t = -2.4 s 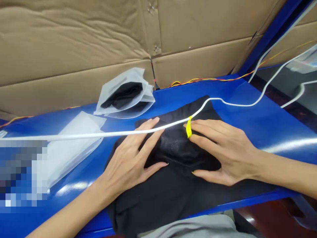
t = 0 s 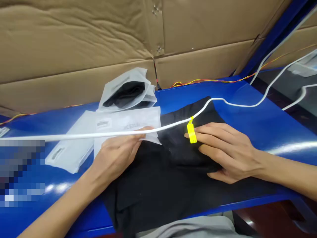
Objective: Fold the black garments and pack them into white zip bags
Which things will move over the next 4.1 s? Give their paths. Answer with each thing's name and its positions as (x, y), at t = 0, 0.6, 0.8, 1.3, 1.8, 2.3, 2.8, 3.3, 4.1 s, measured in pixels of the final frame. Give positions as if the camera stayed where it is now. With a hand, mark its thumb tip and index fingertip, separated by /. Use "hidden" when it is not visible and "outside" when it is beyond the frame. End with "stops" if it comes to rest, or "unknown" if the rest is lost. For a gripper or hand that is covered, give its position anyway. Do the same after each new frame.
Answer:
small folded black garment: (187, 149) (186, 174) (187, 174) (183, 181) (183, 185) (180, 190) (178, 175) (177, 166) (177, 165)
white zip bag: (128, 129) (145, 129) (150, 129) (157, 126) (173, 127) (174, 128) (179, 130) (177, 126) (178, 126)
left hand: (136, 140)/(153, 133) (137, 162)/(174, 142) (134, 144)/(153, 128) (138, 139)/(145, 122) (153, 147)/(163, 140) (157, 146)/(165, 138) (157, 161)/(172, 146) (153, 154)/(167, 141) (141, 159)/(161, 149)
right hand: (205, 168)/(197, 155) (206, 169)/(192, 170) (203, 179)/(190, 177) (198, 185)/(191, 187) (207, 186)/(189, 177) (190, 186)/(188, 185) (197, 171)/(190, 170) (202, 156)/(181, 151) (200, 152)/(179, 152)

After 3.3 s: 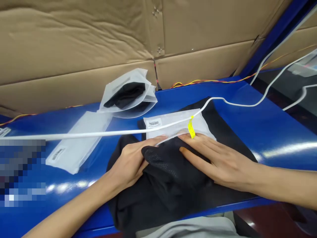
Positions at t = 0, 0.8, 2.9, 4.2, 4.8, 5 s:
small folded black garment: (177, 167) (178, 165) (187, 152) (183, 144) (181, 136) (181, 135)
left hand: (153, 154)/(167, 141) (142, 160)/(161, 149) (157, 157)/(164, 159) (161, 155)/(167, 148) (160, 158)/(174, 157) (159, 155)/(163, 164)
right hand: (202, 156)/(181, 152) (200, 152)/(180, 153) (204, 148)/(174, 147) (202, 147)/(186, 142) (202, 140)/(187, 143) (204, 138)/(190, 138)

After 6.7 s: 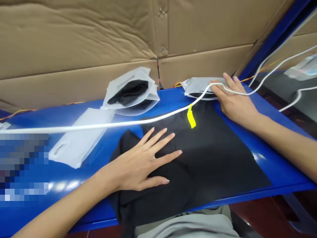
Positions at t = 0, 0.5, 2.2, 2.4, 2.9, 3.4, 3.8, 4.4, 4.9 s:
black garment with orange logo: (188, 165) (188, 165) (188, 173) (190, 157) (184, 141) (185, 142) (186, 149) (186, 150) (187, 145)
right hand: (221, 97)/(206, 86) (216, 97)/(206, 87) (255, 197)/(234, 205) (235, 167)/(220, 159) (210, 117)/(203, 113) (207, 115)/(208, 118) (210, 119)/(207, 120) (205, 125)/(207, 125) (206, 121)/(207, 120)

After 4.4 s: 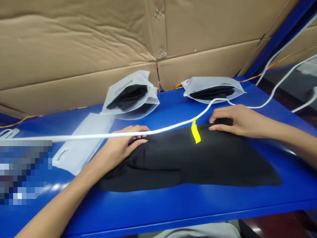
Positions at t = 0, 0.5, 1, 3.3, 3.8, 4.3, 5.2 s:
black garment with orange logo: (187, 159) (188, 155) (191, 159) (175, 151) (172, 154) (179, 158) (185, 156)
left hand: (147, 138)/(149, 134) (153, 176)/(171, 157) (158, 177)/(176, 156) (152, 143)/(153, 152) (151, 135)/(138, 117) unknown
right hand: (209, 130)/(211, 129) (210, 126)/(211, 124) (217, 136)/(208, 126) (216, 139)/(193, 139) (207, 141)/(184, 139) (207, 137)/(190, 138) (214, 133)/(199, 127)

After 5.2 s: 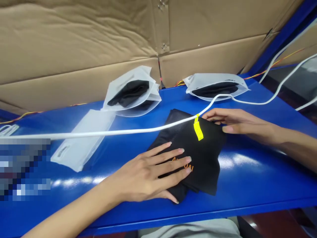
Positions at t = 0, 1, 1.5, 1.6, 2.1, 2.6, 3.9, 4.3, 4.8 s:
black garment with orange logo: (187, 153) (186, 155) (185, 159) (184, 160) (183, 155) (181, 150) (188, 165) (192, 183) (192, 189)
white zip bag: (83, 139) (83, 139) (83, 139) (83, 139) (83, 139) (83, 139) (115, 153) (139, 144) (151, 130)
left hand: (178, 197)/(190, 172) (180, 180)/(202, 185) (179, 176)/(183, 145) (178, 174)/(182, 143) (173, 174)/(183, 144) (173, 166)/(176, 143) (144, 150)/(146, 146) (162, 164)/(170, 167) (155, 147)/(157, 130)
right hand: (217, 130)/(201, 124) (210, 151)/(190, 145) (203, 168)/(191, 169) (203, 183)/(189, 166) (199, 169)/(191, 158) (202, 158)/(187, 157) (211, 159)/(192, 161) (208, 179)/(200, 182) (206, 187)/(199, 185)

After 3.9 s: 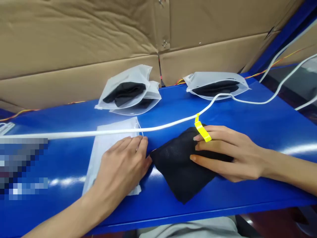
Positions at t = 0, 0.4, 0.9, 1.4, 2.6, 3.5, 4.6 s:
black garment with orange logo: (188, 164) (192, 182) (192, 189) (186, 183) (185, 185) (180, 192) (180, 164)
white zip bag: (114, 152) (139, 142) (151, 128) (162, 126) (162, 125) (184, 130) (178, 125)
left hand: (143, 149)/(145, 145) (162, 163)/(170, 166) (155, 146)/(156, 129) (143, 147)/(172, 138) (155, 143)/(159, 134) (163, 156)/(180, 146) (152, 152)/(166, 144)
right hand: (211, 158)/(192, 160) (208, 179)/(200, 181) (206, 186)/(199, 184) (211, 179)/(192, 173) (211, 182)/(191, 175) (199, 179)/(191, 183) (205, 149)/(186, 148)

